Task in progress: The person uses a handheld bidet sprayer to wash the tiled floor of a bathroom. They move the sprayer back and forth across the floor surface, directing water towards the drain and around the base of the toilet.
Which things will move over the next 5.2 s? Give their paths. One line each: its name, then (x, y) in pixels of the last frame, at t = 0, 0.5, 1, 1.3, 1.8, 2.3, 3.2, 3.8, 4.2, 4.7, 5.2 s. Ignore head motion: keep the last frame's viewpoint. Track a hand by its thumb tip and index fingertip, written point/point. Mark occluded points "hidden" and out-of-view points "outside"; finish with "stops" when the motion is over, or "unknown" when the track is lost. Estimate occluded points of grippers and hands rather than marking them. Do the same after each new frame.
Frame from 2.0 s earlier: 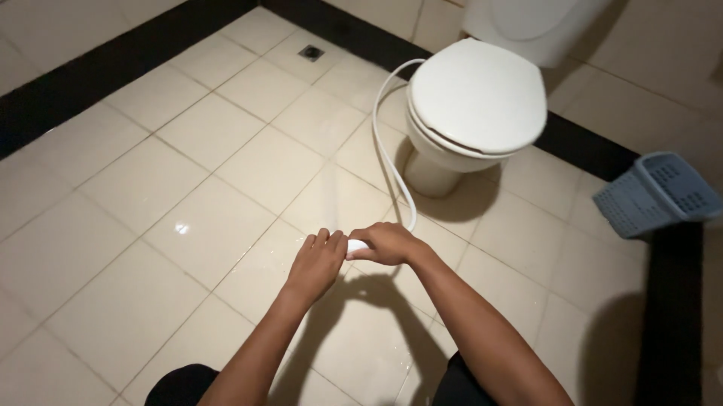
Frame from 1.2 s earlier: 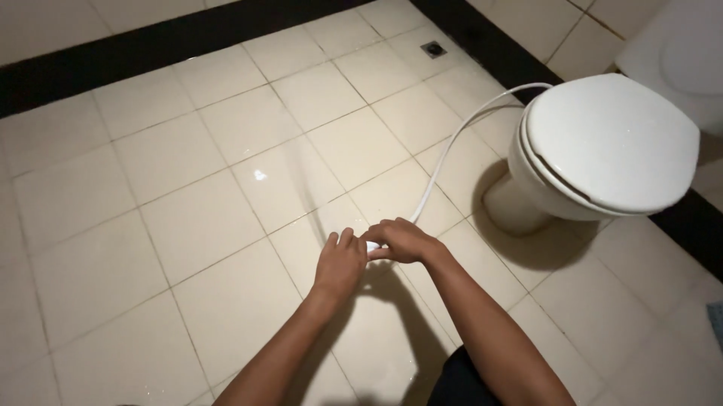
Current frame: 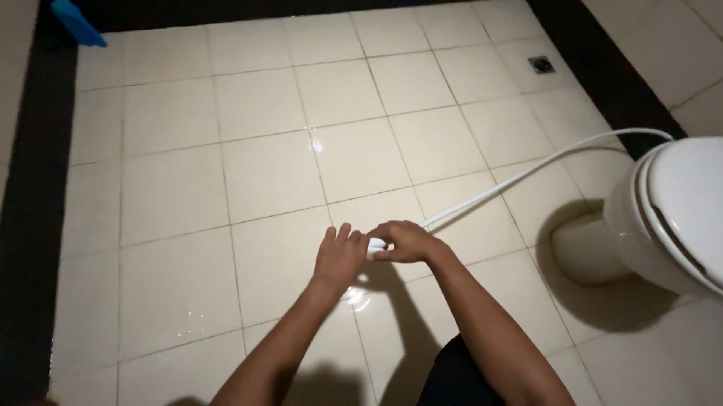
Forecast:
white bidet sprayer with hose: (376, 245) (364, 250) (373, 250) (388, 243) (413, 198) (423, 149) (410, 117) (418, 121) (426, 122) (434, 165) (432, 195)
left hand: (353, 258)/(358, 242) (341, 251)/(346, 244) (347, 253)/(354, 244) (360, 243)/(370, 233) (391, 203)/(392, 198) (402, 153)/(403, 149) (395, 130)/(393, 125) (401, 141)/(401, 123) (416, 135)/(412, 128) (431, 184)/(419, 178) (439, 217)/(421, 212)
right hand: (371, 261)/(368, 242) (357, 261)/(366, 247) (366, 265)/(376, 248) (379, 254)/(389, 242) (408, 210)/(411, 203) (421, 157)/(416, 152) (407, 116)/(399, 116) (420, 122)/(414, 123) (431, 129)/(424, 127) (441, 173)/(425, 169) (447, 200)/(428, 200)

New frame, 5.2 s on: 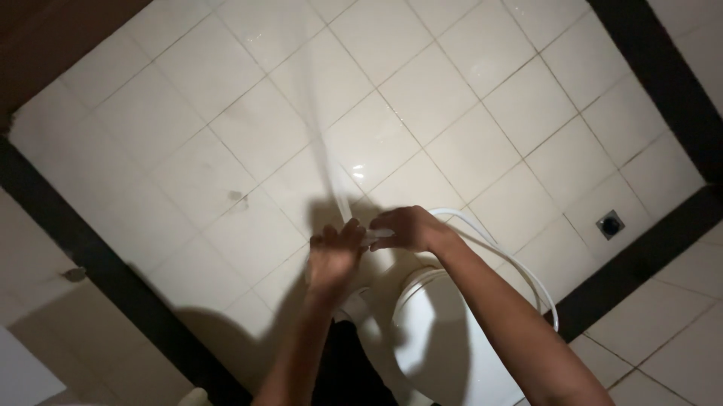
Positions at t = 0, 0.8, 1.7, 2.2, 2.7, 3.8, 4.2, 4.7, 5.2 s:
white bidet sprayer with hose: (378, 235) (378, 204) (493, 127) (532, 117) (568, 118) (583, 107) (575, 93) (574, 74) (548, 63)
left hand: (364, 249)/(362, 232) (352, 211)/(360, 195) (472, 117)/(488, 114) (516, 96)/(530, 101) (558, 102)/(572, 104) (575, 86)/(591, 93) (579, 74)/(584, 85) (585, 60)/(591, 67) (556, 52)/(561, 60)
right hand: (370, 251)/(372, 233) (370, 215)/(373, 197) (482, 124)/(489, 124) (522, 115)/(529, 119) (558, 114)/(557, 114) (583, 94)/(585, 107) (581, 72)/(575, 94) (576, 56)/(556, 76) (554, 44)/(544, 69)

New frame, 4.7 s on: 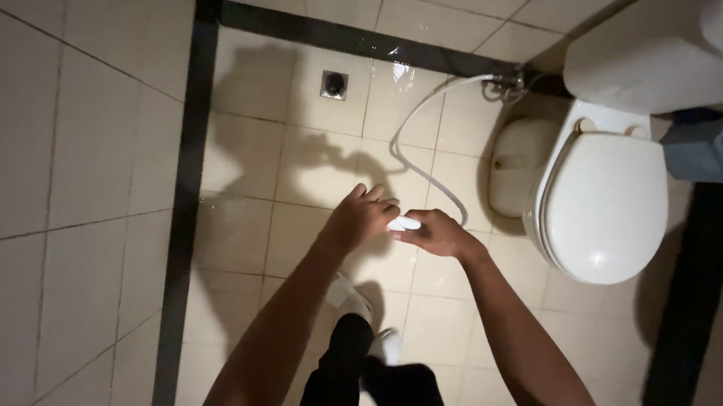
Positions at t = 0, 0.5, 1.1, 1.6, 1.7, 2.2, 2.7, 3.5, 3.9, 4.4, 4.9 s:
white bidet sprayer with hose: (404, 223) (397, 246) (415, 280) (405, 271) (404, 267) (413, 242) (456, 217) (465, 220) (469, 225) (473, 226) (482, 228)
left hand: (385, 222)/(388, 212) (380, 243)/(384, 234) (397, 269)/(404, 265) (390, 260)/(403, 253) (390, 258)/(403, 250) (400, 233)/(417, 227) (443, 200)/(466, 202) (454, 198)/(477, 208) (461, 204)/(479, 212) (466, 204)/(486, 213) (478, 208)/(501, 217)
right hand: (394, 238)/(405, 231) (386, 258)/(397, 241) (400, 286)/(414, 273) (389, 276)/(407, 262) (386, 270)/(405, 260) (397, 242)/(416, 241) (443, 214)/(451, 228) (455, 215)/(458, 226) (460, 220)/(464, 226) (465, 220)/(474, 224) (478, 222)/(473, 227)

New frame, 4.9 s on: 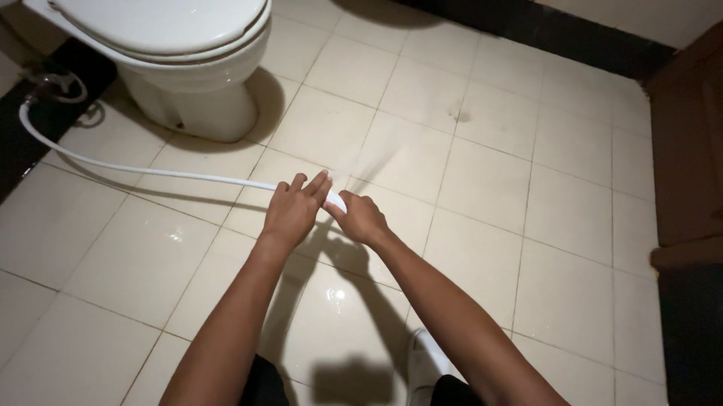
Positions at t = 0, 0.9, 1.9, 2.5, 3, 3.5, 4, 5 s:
white bidet sprayer with hose: (336, 201) (328, 193) (331, 187) (327, 182) (330, 179) stops
left hand: (310, 202)/(325, 179) (297, 200)/(316, 175) (304, 190)/(322, 165) (300, 184)/(320, 161) (306, 182)/(323, 159) (308, 178)/(323, 156) (305, 178)/(322, 158) (300, 181)/(317, 157)
right hand: (324, 204)/(335, 210) (318, 201)/(332, 193) (321, 191)/(335, 191) (316, 184)/(333, 192) (322, 183)/(336, 188) (324, 178)/(338, 182) (323, 180)/(335, 182) (321, 182)/(331, 172)

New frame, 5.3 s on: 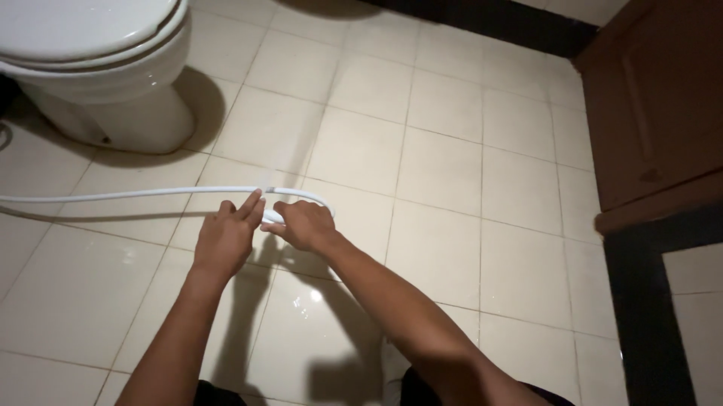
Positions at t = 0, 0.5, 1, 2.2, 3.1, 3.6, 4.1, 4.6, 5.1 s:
white bidet sprayer with hose: (272, 217) (264, 229) (241, 249) (215, 302) (190, 331) (191, 329) (193, 325) stops
left hand: (244, 228)/(260, 203) (241, 242)/(250, 217) (224, 265)/(223, 242) (202, 326)/(199, 298) (166, 363)/(177, 344) (170, 361)/(179, 343) (170, 355)/(178, 335) stops
right hand: (262, 230)/(278, 217) (252, 243)/(265, 229) (232, 266)/(242, 244) (211, 324)/(215, 299) (187, 354)/(194, 326) (189, 351)/(200, 324) (192, 348)/(200, 320) (193, 346)/(204, 319) (194, 342)/(205, 314)

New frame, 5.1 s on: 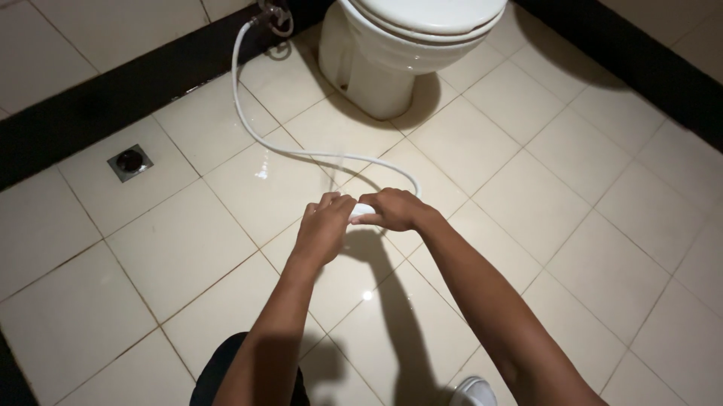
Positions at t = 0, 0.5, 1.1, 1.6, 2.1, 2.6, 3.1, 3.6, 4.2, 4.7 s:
white bidet sprayer with hose: (363, 210) (362, 210) (359, 205) (351, 208) (342, 210) (342, 212) (354, 210) (389, 205) (417, 209) (411, 205)
left hand: (337, 222)/(353, 210) (338, 224)/(352, 211) (331, 218)/(348, 210) (327, 217)/(340, 209) (318, 221)/(329, 211) (318, 223)/(331, 212) (331, 218)/(343, 210) (364, 211)/(381, 198) (387, 212)/(410, 199) (379, 212)/(404, 196)
right hand: (353, 224)/(362, 210) (353, 225)/(360, 210) (350, 219)/(361, 206) (343, 222)/(351, 207) (333, 225)/(340, 209) (333, 226)/(341, 211) (343, 224)/(353, 210) (377, 217)/(387, 205) (403, 219)/(415, 206) (398, 215)/(409, 202)

